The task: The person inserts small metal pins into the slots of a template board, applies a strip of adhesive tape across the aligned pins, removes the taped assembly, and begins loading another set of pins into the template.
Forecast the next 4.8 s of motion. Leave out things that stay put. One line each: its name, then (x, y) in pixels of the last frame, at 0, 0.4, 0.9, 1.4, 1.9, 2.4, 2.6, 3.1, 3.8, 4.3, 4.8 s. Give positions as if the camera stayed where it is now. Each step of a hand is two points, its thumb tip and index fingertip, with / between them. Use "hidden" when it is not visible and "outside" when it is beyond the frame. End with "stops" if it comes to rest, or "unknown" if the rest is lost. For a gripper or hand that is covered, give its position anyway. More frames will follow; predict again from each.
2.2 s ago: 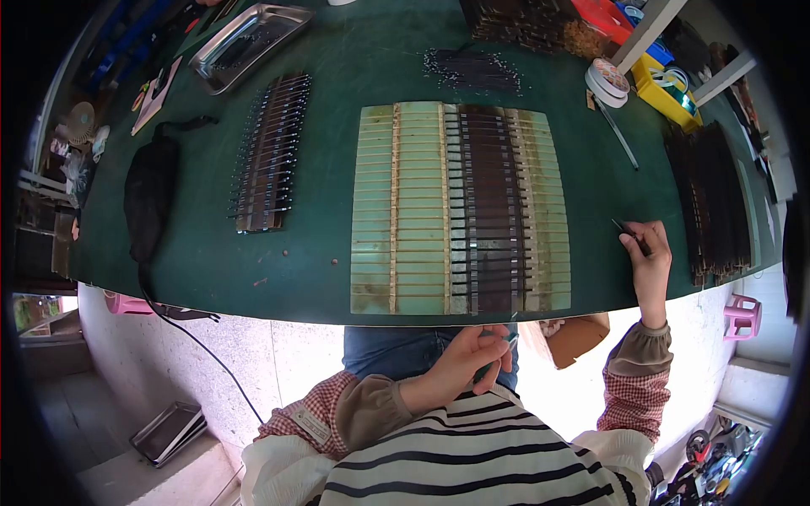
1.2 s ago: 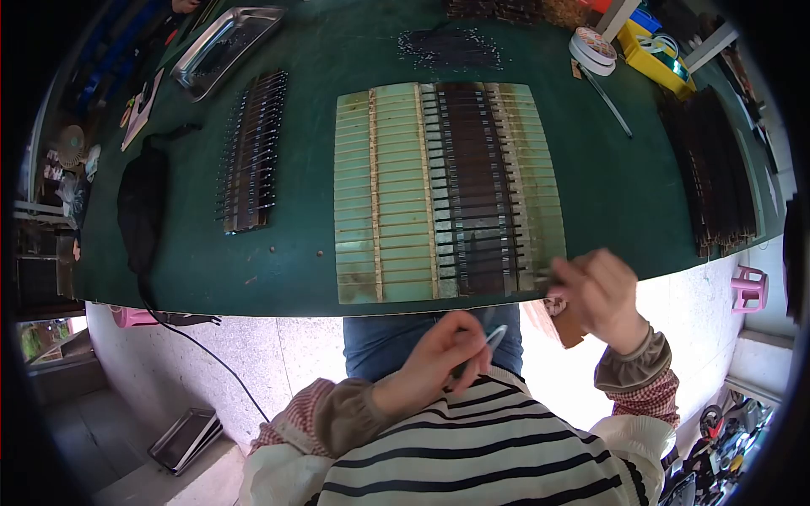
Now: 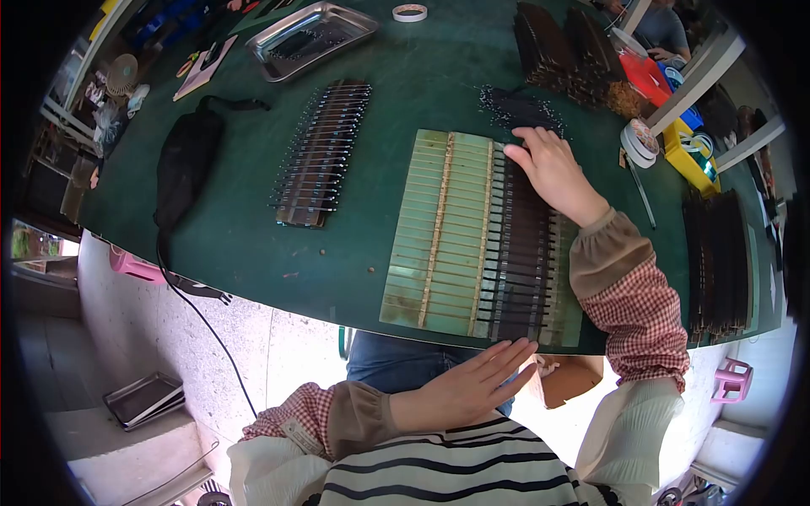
brown strip with taped pins: (524, 240) (561, 221) (402, 159) (322, 149) stops
brown strip with adhesive stripe: hidden hidden hidden hidden hidden (547, 30) (569, 38) (534, 204) (529, 235) stops
left hand: (499, 403)/(533, 366) (500, 405)/(523, 372) (344, 251)/(356, 278) (283, 216)/(303, 235) (296, 234)/(314, 249) (370, 250)/(381, 256) (427, 224)/(444, 215) (530, 217)/(538, 198) (506, 252)/(517, 219) (501, 251)/(514, 223) (616, 363)/(620, 339)
right hand: (511, 150)/(518, 136) (581, 98)/(570, 109) (443, 56)/(438, 61) (348, 75)/(340, 71) (416, 53)/(407, 25) (572, 79)/(567, 50) (619, 71)/(625, 46) (565, 242)/(571, 193) (544, 252)/(555, 213) (533, 259)/(543, 224) (637, 86)/(627, 74)

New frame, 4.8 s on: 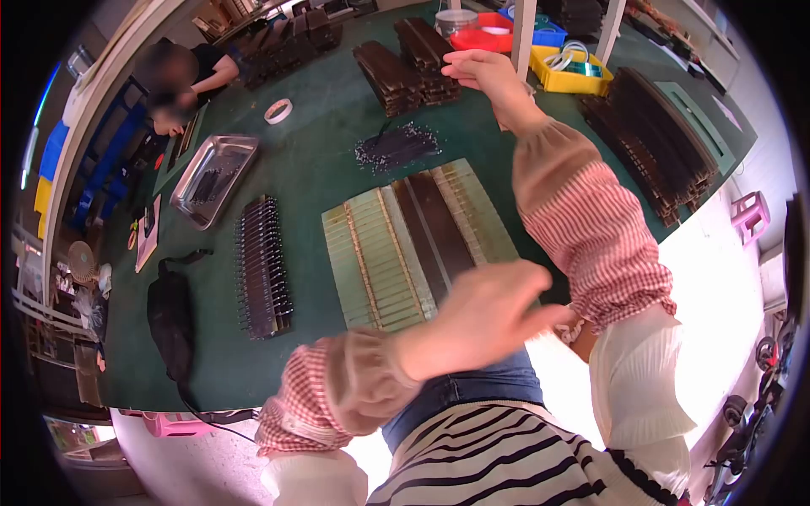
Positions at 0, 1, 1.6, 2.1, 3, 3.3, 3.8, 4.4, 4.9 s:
bundle of black metal pins: hidden hidden hidden hidden (380, 150) (375, 146) (382, 140) (494, 130) (434, 228)
left hand: (554, 309)/(543, 287) (579, 166)/(570, 148) (523, 176)/(512, 171) (365, 275)/(364, 268) (392, 271)/(388, 257) (390, 269)/(388, 254) (389, 267)/(388, 251) (391, 272)/(389, 254) (418, 255)/(422, 256)
right hand: (455, 61)/(444, 58) (495, 5)/(490, 1) (444, 16)/(436, 10) (591, 218)/(586, 185) (408, 163)/(402, 151) (401, 155)/(397, 147) (402, 130)/(397, 121) (490, 136)/(480, 137) (429, 252)/(425, 249)

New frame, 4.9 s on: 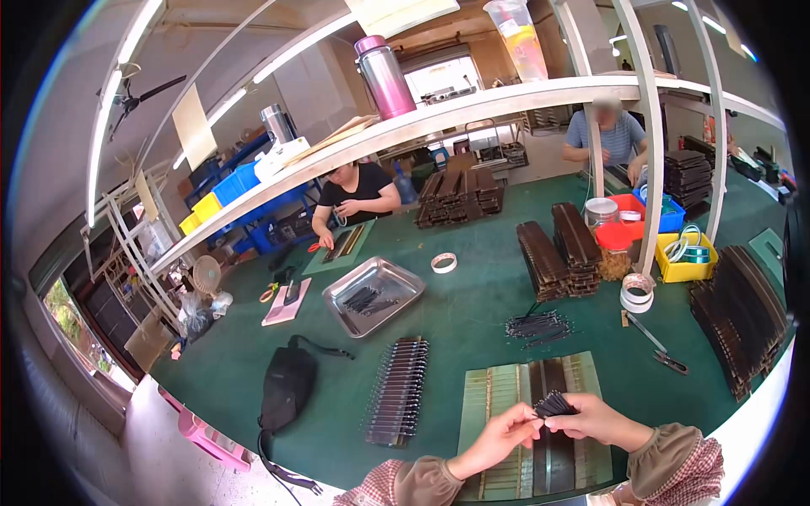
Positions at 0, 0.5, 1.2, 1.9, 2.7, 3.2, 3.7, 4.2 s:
bundle of black metal pins: (554, 406) (570, 452) (561, 468) (558, 474) (568, 458) (559, 464) (590, 433) (569, 447)
left hand: (536, 423)/(538, 424) (519, 471)/(519, 471) (505, 498)/(514, 484) (513, 505)/(528, 484) (507, 479)/(511, 472) (523, 498)/(529, 474) (535, 496)/(546, 454) (533, 482)/(535, 454)
right hand: (546, 423)/(543, 420) (564, 463)/(567, 454) (560, 477)/(556, 464) (562, 481)/(561, 470) (561, 469)/(565, 463) (559, 472)/(563, 460) (581, 442)/(588, 439) (562, 458)/(568, 454)

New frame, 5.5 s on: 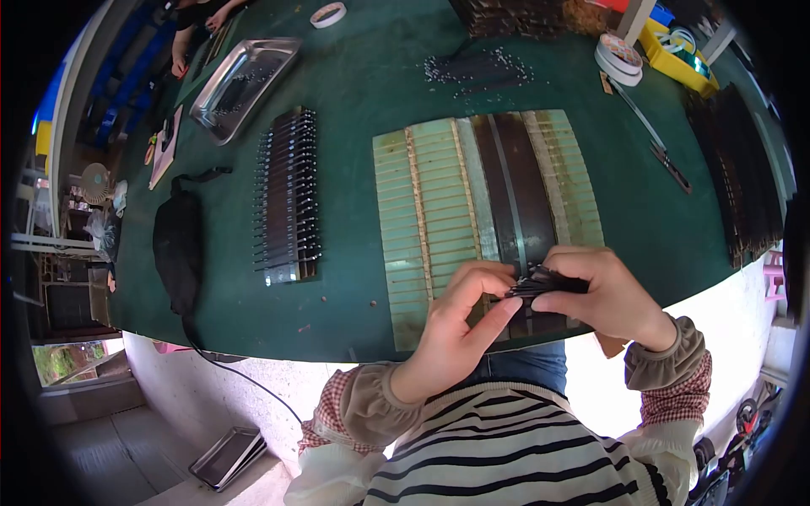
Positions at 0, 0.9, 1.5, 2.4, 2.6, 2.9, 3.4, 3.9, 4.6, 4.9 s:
bundle of black metal pins: (545, 285) (544, 269) (555, 258) (566, 244) (546, 260) (552, 242) (549, 246) (550, 239) (539, 239) (548, 234)
left hand: (515, 309)/(508, 295) (489, 326)/(497, 293) (480, 290)/(480, 283) (488, 304)/(492, 270) (509, 287)/(508, 267) (465, 283)/(469, 270) (489, 307)/(498, 270) (495, 273)/(493, 263) (492, 296)/(497, 258) (505, 269)/(509, 243)
right hand: (540, 301)/(550, 286) (544, 279)/(547, 265) (545, 274)/(552, 263) (555, 264)/(562, 250) (539, 277)/(545, 261) (545, 257)/(550, 245) (544, 257)/(549, 241) (540, 254)/(547, 239) (543, 247)/(547, 229) (541, 251)/(540, 233)

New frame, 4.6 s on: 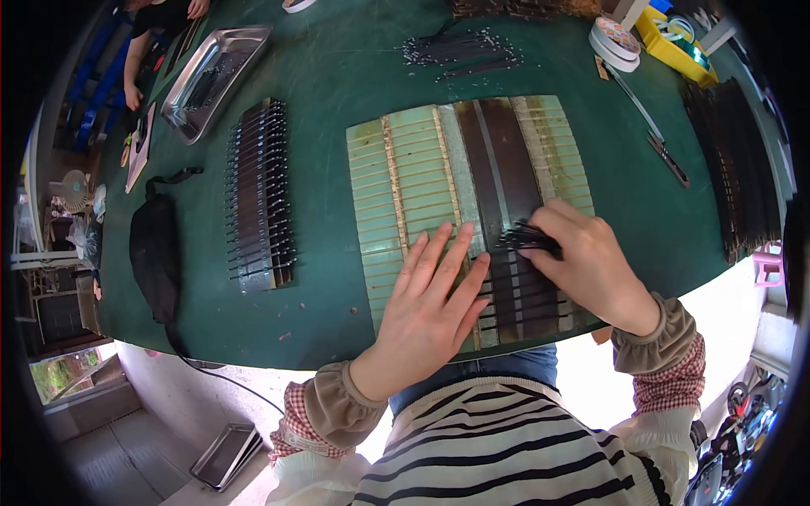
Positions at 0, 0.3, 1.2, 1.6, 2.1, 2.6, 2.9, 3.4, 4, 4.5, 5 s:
bundle of black metal pins: (530, 239) (542, 237) (537, 220) (529, 223) (550, 222) (538, 211) (540, 205) (520, 216) (543, 181) stops
left hand: (480, 301)/(485, 261) (494, 276)/(498, 249) (456, 274)/(462, 242) (467, 280)/(476, 242) (485, 262)/(489, 229) (461, 244)/(460, 236) (444, 252)/(445, 239) (468, 271)/(477, 238) (478, 243)/(476, 234) (449, 235)/(453, 227) (442, 246)/(448, 227)
right hand: (534, 247)/(539, 229) (534, 257)/(533, 236) (527, 233)/(530, 215) (523, 235)/(523, 217) (538, 239)/(536, 222) (520, 232)/(527, 219) (529, 222)/(529, 206) (517, 226)/(525, 207) (525, 204)/(520, 193) (529, 210)/(526, 194) (531, 203)/(533, 187)

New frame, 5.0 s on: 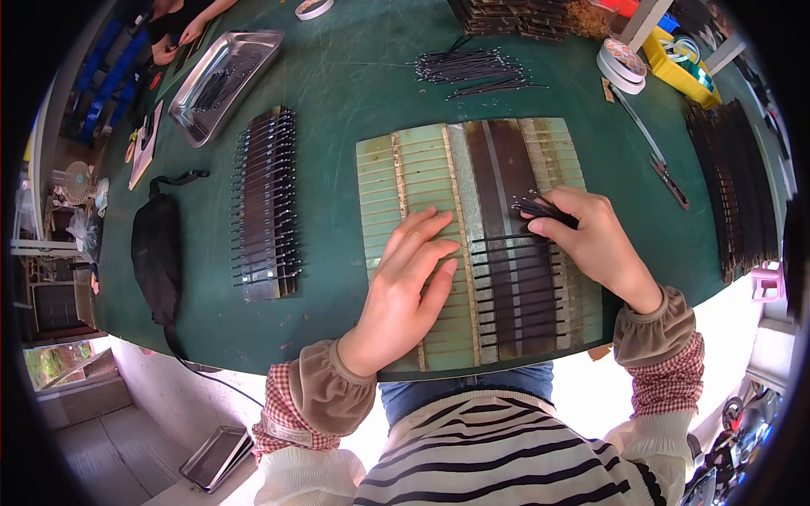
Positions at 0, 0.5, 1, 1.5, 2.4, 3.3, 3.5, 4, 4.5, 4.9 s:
bundle of black metal pins: (544, 210) (560, 200) (530, 218) (535, 200) (539, 193) (521, 201) (557, 182) (535, 181) (528, 188) (543, 173)
left hand: (448, 265)/(455, 246) (470, 274)/(478, 236) (484, 243)/(485, 237) (444, 244)/(450, 232) (470, 233)/(473, 224) (463, 254)/(475, 221) (465, 247)/(475, 212) (444, 222)/(446, 217) (464, 239)/(472, 209) (468, 215)/(473, 190)
right hand: (535, 226)/(537, 210) (548, 212)/(552, 199) (520, 235)/(527, 233) (525, 221)/(526, 205) (529, 213)/(529, 202) (518, 210)/(523, 196) (548, 194)/(545, 184) (519, 197)/(533, 192) (516, 197)/(522, 184) (527, 192)/(537, 175)

